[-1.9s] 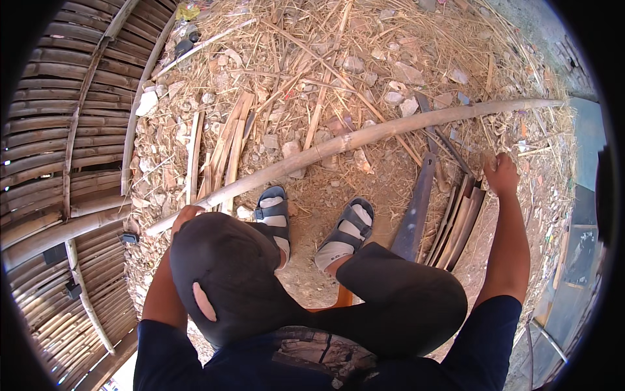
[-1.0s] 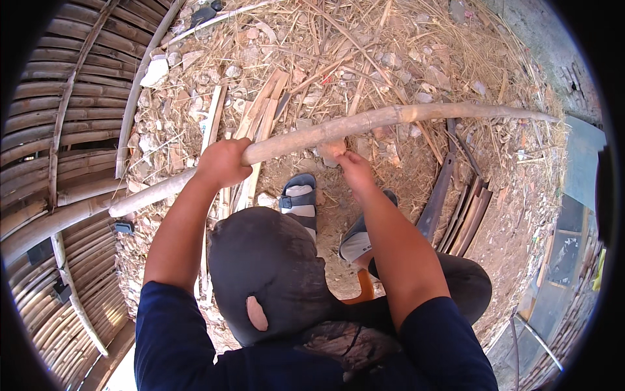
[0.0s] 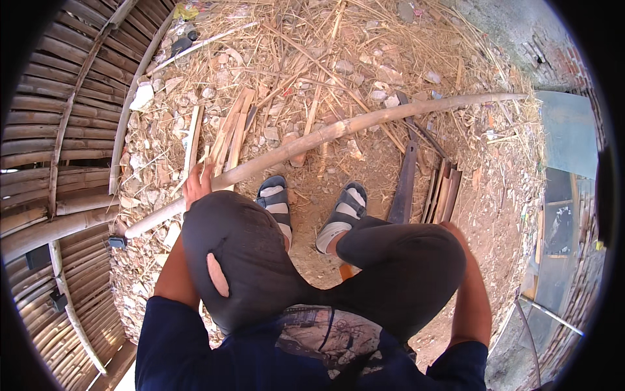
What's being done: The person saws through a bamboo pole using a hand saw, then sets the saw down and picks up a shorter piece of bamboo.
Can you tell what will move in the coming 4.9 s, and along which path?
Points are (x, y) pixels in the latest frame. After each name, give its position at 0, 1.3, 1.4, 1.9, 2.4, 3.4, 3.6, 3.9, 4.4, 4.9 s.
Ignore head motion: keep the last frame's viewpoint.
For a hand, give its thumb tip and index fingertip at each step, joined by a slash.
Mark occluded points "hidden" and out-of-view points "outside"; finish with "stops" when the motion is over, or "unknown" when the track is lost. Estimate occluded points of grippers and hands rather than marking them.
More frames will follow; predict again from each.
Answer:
hand saw with orange handle: (403, 194) (419, 198) (422, 199) (548, 274) (434, 213) (361, 219) (352, 208) (350, 214) (334, 176) (336, 182)
long bamboo pole: (352, 125) (365, 121) (365, 121) (349, 123) (345, 123) (358, 123) (343, 123) (347, 125) (336, 125) (343, 131)
left hand: (223, 187)/(209, 163) (184, 261)/(179, 252) (191, 251)/(183, 241) (199, 198)/(193, 179) (198, 188)/(198, 187) (217, 191)/(213, 180) (217, 192)/(213, 180) (218, 191)/(215, 178) (210, 193)/(206, 186) (215, 196)/(210, 191)
right hand: (441, 229)/(440, 229) (415, 270)/(412, 266) (435, 275)/(435, 269) (541, 309)/(546, 301) (463, 307)/(470, 294) (395, 285)/(400, 280) (389, 269)/(393, 265) (390, 277)/(395, 276) (364, 228)/(363, 221) (367, 237)/(366, 232)

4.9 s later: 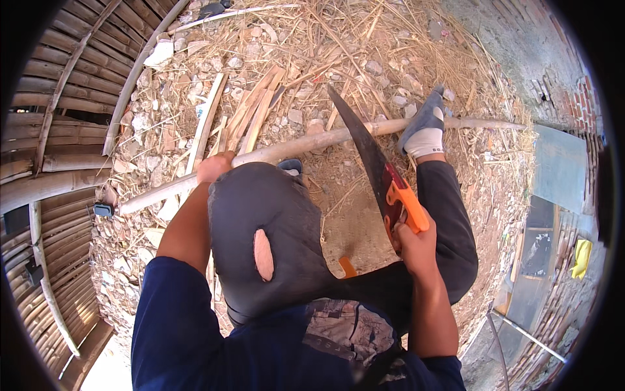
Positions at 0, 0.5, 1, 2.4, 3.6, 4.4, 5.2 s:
hand saw with orange handle: (384, 174) (387, 163) (451, 140) (392, 202) (378, 179) (374, 177) (378, 184)
left hand: (234, 165)/(229, 159) (244, 164)/(238, 155) (235, 166)/(235, 154) (247, 161)/(242, 151) (245, 162)/(238, 153) stops
right hand: (402, 229)/(403, 225) (415, 211)/(417, 208) (487, 220)/(487, 209) (407, 268)/(409, 264) (391, 238)/(390, 234) (388, 232)/(386, 228) (388, 239)/(390, 237)

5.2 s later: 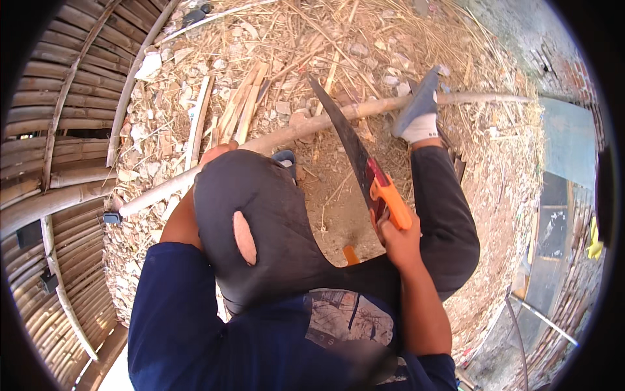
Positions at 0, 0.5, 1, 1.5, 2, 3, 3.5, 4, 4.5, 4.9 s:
hand saw with orange handle: (365, 166) (374, 149) (432, 106) (381, 171) (379, 173) (373, 165) (378, 183) (370, 178) (366, 183) (375, 197)
left hand: (238, 159)/(231, 154) (237, 162)/(235, 154) (232, 152)/(232, 140) (234, 151)/(236, 143) (239, 151)/(238, 143) (236, 154)/(229, 146) stops
right hand: (381, 224)/(383, 222) (407, 197)/(407, 190) (453, 193)/(458, 181) (403, 240)/(406, 236) (391, 238)/(392, 234) (404, 236)/(408, 228) (401, 253)/(404, 248) (391, 249)/(393, 246) (390, 247)/(392, 245) (403, 260)/(405, 260)

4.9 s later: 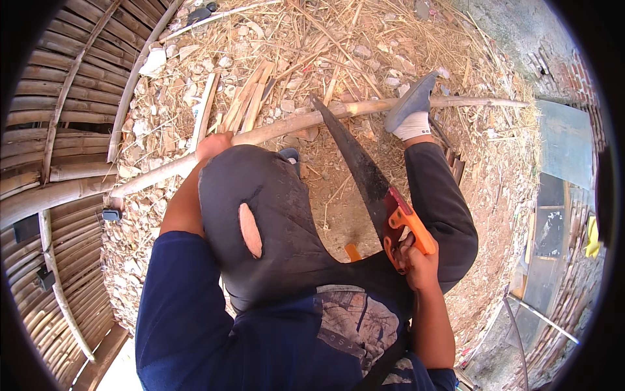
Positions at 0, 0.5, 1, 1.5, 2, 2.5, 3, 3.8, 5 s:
hand saw with orange handle: (377, 190) (392, 173) (381, 171) (383, 180) (416, 172) (519, 126) (479, 123) (502, 128) (468, 132)
long bamboo pole: (371, 106) (370, 106) (369, 107) (422, 100) stops
shorter bamboo piece: hidden hidden hidden (266, 148) (205, 170) (190, 177) (178, 133) (293, 10) (296, 44)
left hand: (234, 146)/(230, 143) (225, 157)/(220, 149) (230, 162)/(226, 153) (227, 190)/(222, 182) (195, 217)/(183, 208) (184, 236)/(172, 227) (172, 185)/(160, 179) (214, 77)/(198, 66) (221, 258)/(219, 256)
right hand: (407, 250)/(408, 250) (419, 257)/(422, 248) (409, 243)/(411, 236) (405, 250)/(408, 242) (430, 256)/(434, 252) (521, 214)/(523, 206) (484, 157)/(485, 155) (503, 161)/(504, 159) (484, 136)/(483, 136)

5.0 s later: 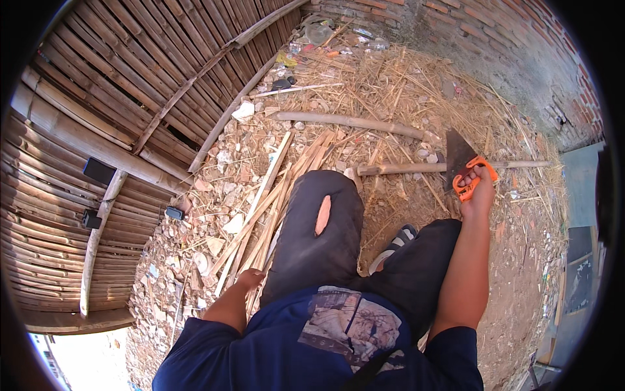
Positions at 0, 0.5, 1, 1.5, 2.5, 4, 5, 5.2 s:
hand saw with orange handle: (463, 166) (467, 172) (486, 191) (489, 191) (480, 194) (480, 192) (488, 171) (486, 173)
long bamboo pole: (441, 167) (441, 167) (441, 167) (441, 167) (441, 167) (446, 161) (395, 150) (403, 156)
left hand: (263, 275)/(262, 276) (257, 281)/(256, 277) (255, 265)/(254, 260) (256, 244)/(258, 243) (349, 197)/(345, 171) (368, 181)/(367, 168) (270, 195)/(264, 172) (283, 204)/(279, 189)
right hand: (476, 167)/(475, 167) (477, 179)/(477, 180) (493, 197)/(491, 199) (499, 200)/(498, 204) (498, 214)/(497, 213) (496, 214)/(495, 212) (499, 205)/(501, 202) (493, 202)/(494, 199)

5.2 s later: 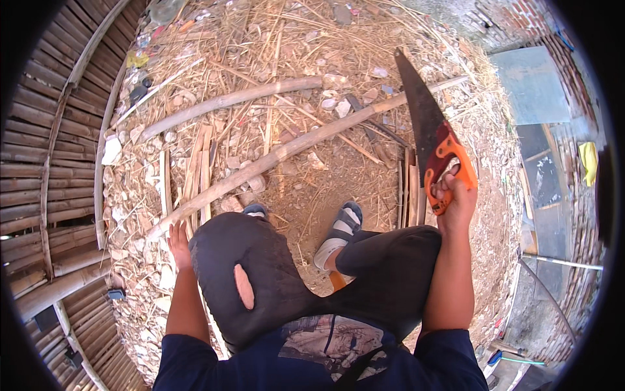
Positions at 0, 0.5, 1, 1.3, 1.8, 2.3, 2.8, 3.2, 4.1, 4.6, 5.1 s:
hand saw with orange handle: (433, 135) (401, 158) (370, 171) (370, 173) (369, 171) (367, 172) (368, 174) (360, 176) (362, 171) stops
long bamboo pole: (303, 143) (314, 143) (302, 144) (305, 141) (310, 139) (308, 140) (310, 140) (296, 145) (280, 149) (272, 158) (288, 151)
left hand: (197, 234)/(184, 220) (203, 224)/(197, 214) (215, 209)/(204, 189) (218, 200)/(207, 179) (218, 199)/(211, 185) (215, 201)/(208, 188) (216, 200)/(209, 187) (218, 201)/(210, 187) (184, 214)/(177, 200) (183, 225)/(166, 204) (208, 220)/(187, 200)
right hand: (449, 176)/(450, 171) (422, 198)/(423, 192) (409, 213)/(409, 206) (407, 215)/(408, 207) (404, 216)/(400, 206) (403, 217)/(400, 209) (403, 217)/(400, 208) (403, 221)/(403, 213) (400, 221)/(402, 212) (398, 218)/(399, 210) (395, 217)/(395, 210)

